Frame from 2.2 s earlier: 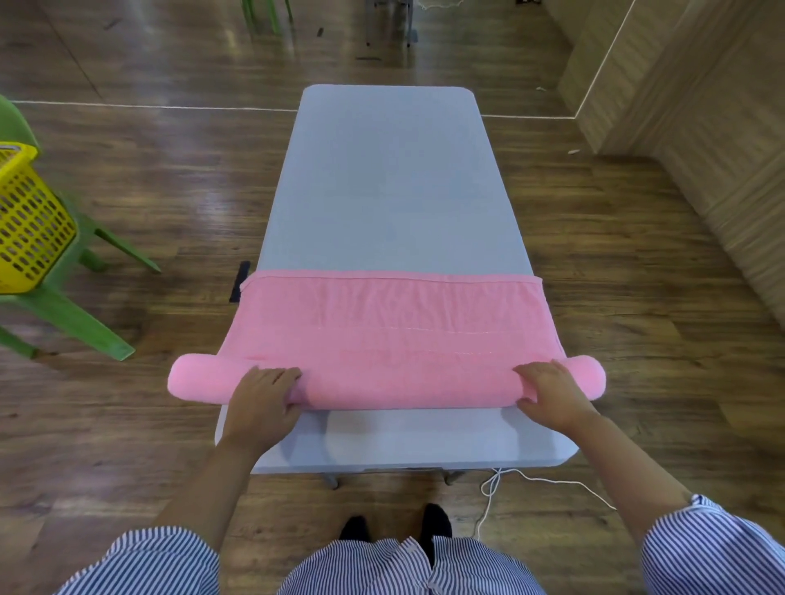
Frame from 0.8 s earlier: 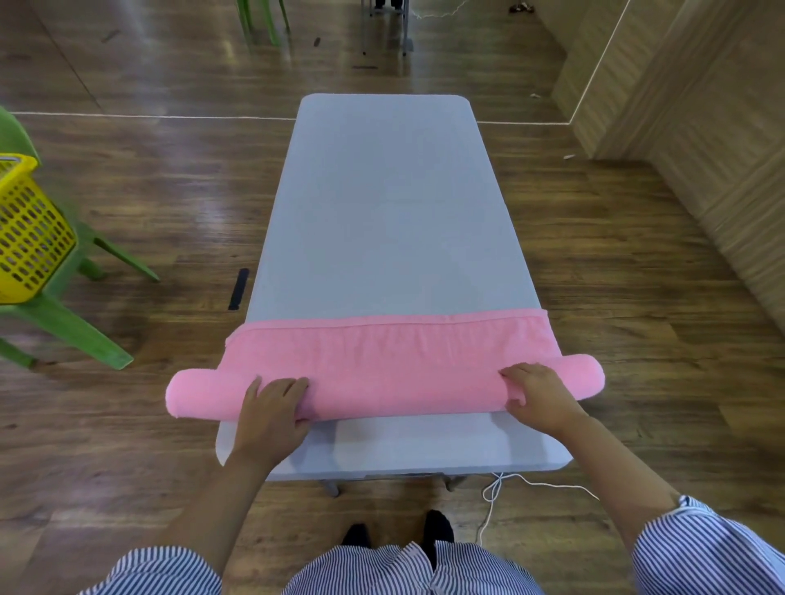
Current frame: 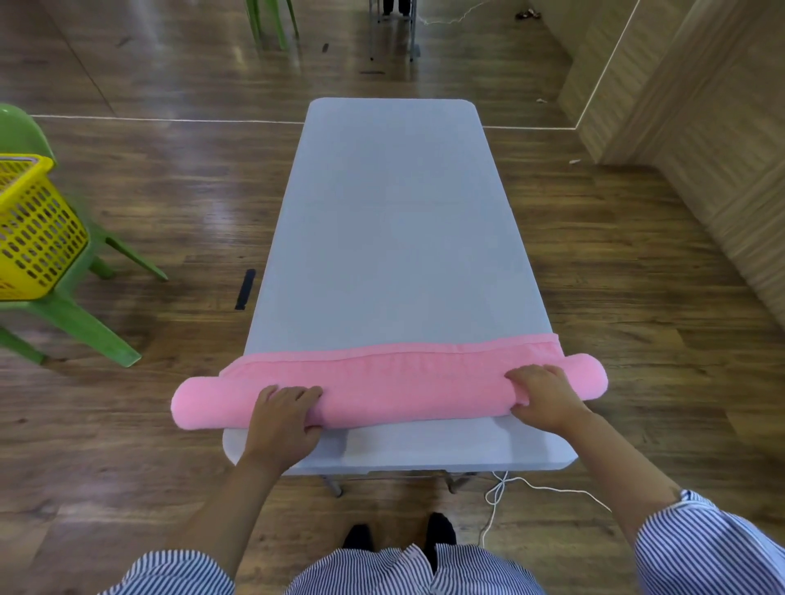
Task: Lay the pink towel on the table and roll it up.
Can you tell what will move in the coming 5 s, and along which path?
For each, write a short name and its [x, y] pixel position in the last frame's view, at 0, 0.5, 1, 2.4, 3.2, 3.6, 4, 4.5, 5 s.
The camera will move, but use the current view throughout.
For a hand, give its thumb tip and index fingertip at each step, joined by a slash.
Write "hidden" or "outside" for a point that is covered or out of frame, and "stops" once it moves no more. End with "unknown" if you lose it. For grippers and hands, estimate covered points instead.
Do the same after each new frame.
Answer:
pink towel: [390, 388] [393, 380] [398, 364] [394, 344] [368, 330] [365, 323] [371, 329] [369, 314] [357, 314]
left hand: [313, 433]/[313, 406] [306, 425]/[310, 383] [301, 409]/[305, 366] [310, 306]/[339, 289] [325, 325]/[348, 281] [332, 321]/[340, 291] [347, 344]/[342, 302] [343, 324]/[339, 286] [347, 337]/[336, 295]
right hand: [512, 407]/[504, 373] [503, 397]/[495, 356] [510, 369]/[500, 340] [450, 276]/[475, 272] [368, 295]/[366, 286] [382, 323]/[393, 307] [405, 314]/[408, 294] [405, 293]/[406, 279] [397, 346]/[400, 273]

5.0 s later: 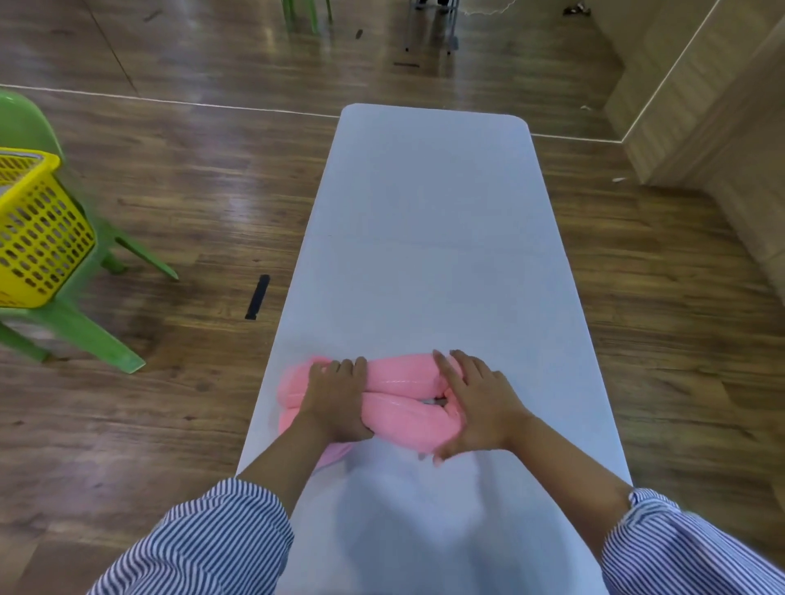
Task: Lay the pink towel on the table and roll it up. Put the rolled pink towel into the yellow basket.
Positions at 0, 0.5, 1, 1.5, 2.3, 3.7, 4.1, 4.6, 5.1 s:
pink towel: [386, 400] [391, 402] [395, 405] [273, 478] outside outside outside outside outside
left hand: [372, 427]/[361, 365] [347, 436]/[363, 359] [360, 432]/[357, 364] [262, 479]/[265, 401] outside outside outside outside outside
right hand: [436, 459]/[442, 353] [457, 443]/[455, 367] [431, 429]/[413, 355] [350, 467]/[322, 391] outside outside outside outside/[4, 177] outside

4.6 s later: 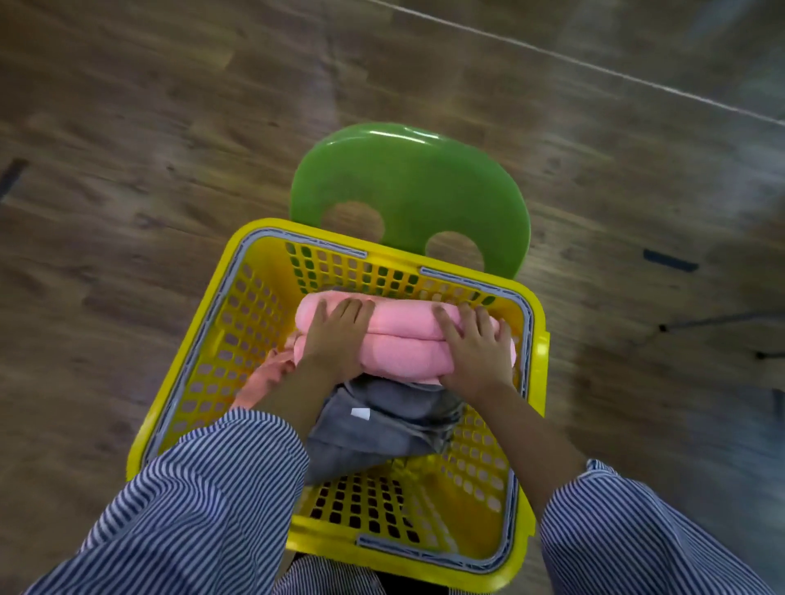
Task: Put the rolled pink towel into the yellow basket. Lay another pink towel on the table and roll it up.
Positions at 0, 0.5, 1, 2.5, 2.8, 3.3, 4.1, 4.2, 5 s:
pink towel: [402, 339] [333, 343] hidden hidden hidden hidden hidden hidden hidden
pink towel: [264, 379] [264, 379] [271, 394] [145, 286] outside outside outside outside [556, 320]
left hand: [363, 358]/[369, 299] [324, 413]/[311, 358] [259, 417]/[258, 398] unknown
right hand: [446, 391]/[445, 317] [416, 409]/[407, 339] [332, 500]/[310, 435] outside unknown

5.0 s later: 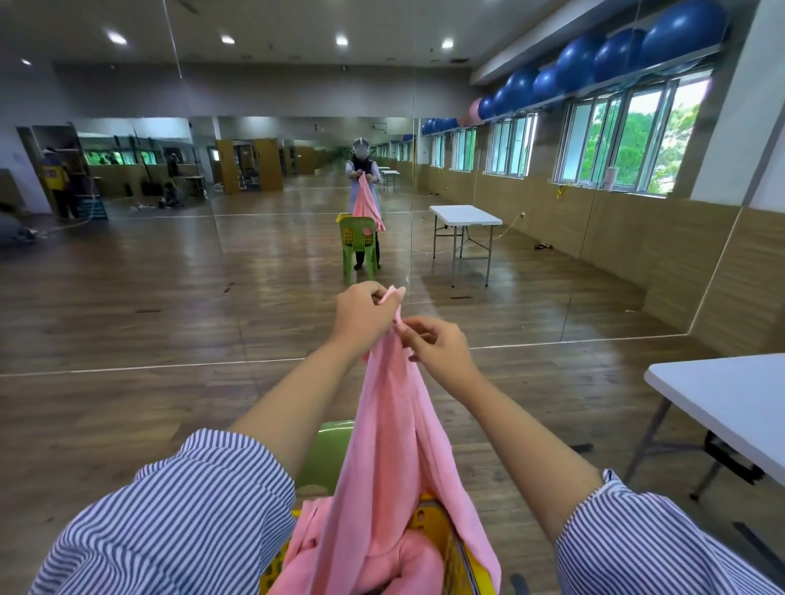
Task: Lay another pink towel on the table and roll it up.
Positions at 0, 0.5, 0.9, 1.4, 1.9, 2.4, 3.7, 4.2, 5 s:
pink towel: [386, 454] [411, 460] [398, 444] [406, 483] [403, 467] [402, 449] [718, 412] [716, 305] [661, 287]
left hand: [397, 286]/[389, 311] [409, 311]/[411, 310] [340, 289]/[349, 290] [418, 340]/[398, 349] [406, 303]/[412, 296] [361, 337]/[369, 328] [717, 284]/[704, 286] [713, 186]/[713, 190] [647, 205]/[644, 212]
right hand: [396, 327]/[393, 328] [420, 305]/[421, 319] [420, 349]/[452, 358] [428, 294]/[428, 313] [420, 331]/[423, 303] [507, 313]/[502, 302] outside outside [739, 214]/[742, 226]

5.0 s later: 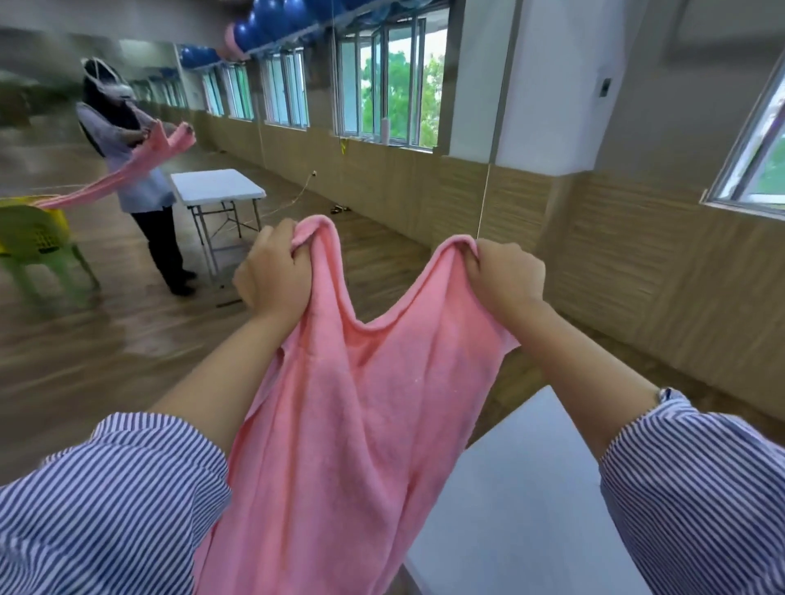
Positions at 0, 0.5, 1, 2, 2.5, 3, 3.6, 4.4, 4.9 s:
pink towel: [350, 442] [338, 304] [377, 266] [504, 451] [617, 556] outside outside hidden hidden
left hand: [292, 230]/[295, 245] [253, 184]/[251, 192] [278, 202]/[271, 219] [475, 543]/[474, 533] outside outside unknown
right hand: [469, 237]/[479, 256] [442, 195]/[452, 208] [480, 167]/[487, 180] [675, 393]/[652, 396] outside outside outside unknown

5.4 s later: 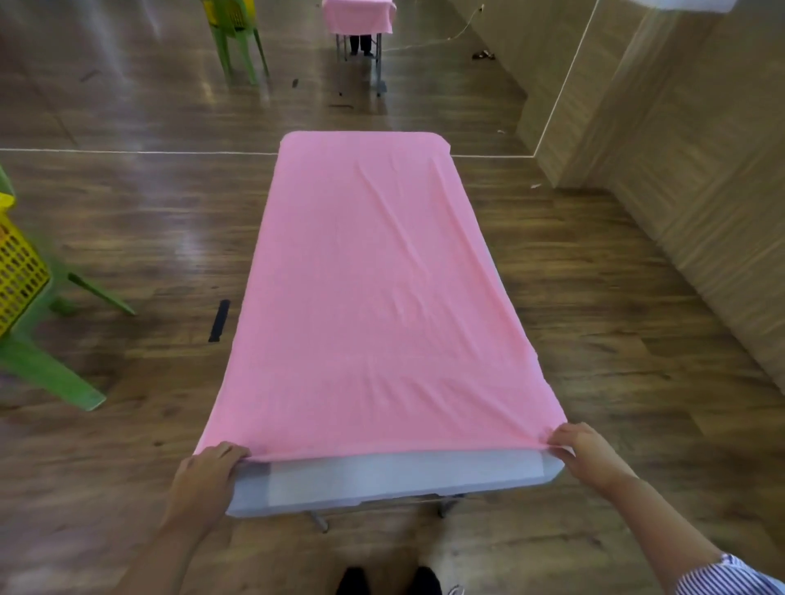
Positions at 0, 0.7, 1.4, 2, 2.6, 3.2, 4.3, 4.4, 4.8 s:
left hand: [225, 478]/[245, 465] [229, 473]/[236, 469] [234, 472]/[237, 472] [224, 474]/[226, 475] [226, 486]/[235, 474] [219, 484]/[236, 465] [236, 469]/[246, 456] [244, 470]/[248, 457] [213, 497]/[245, 465]
right hand: [557, 460]/[549, 455] [562, 443]/[558, 445] [557, 460]/[556, 462] [552, 452]/[560, 455] [563, 468]/[545, 450] [551, 442]/[540, 436] [560, 453]/[546, 442] [559, 462]/[545, 442] [567, 470]/[560, 463]

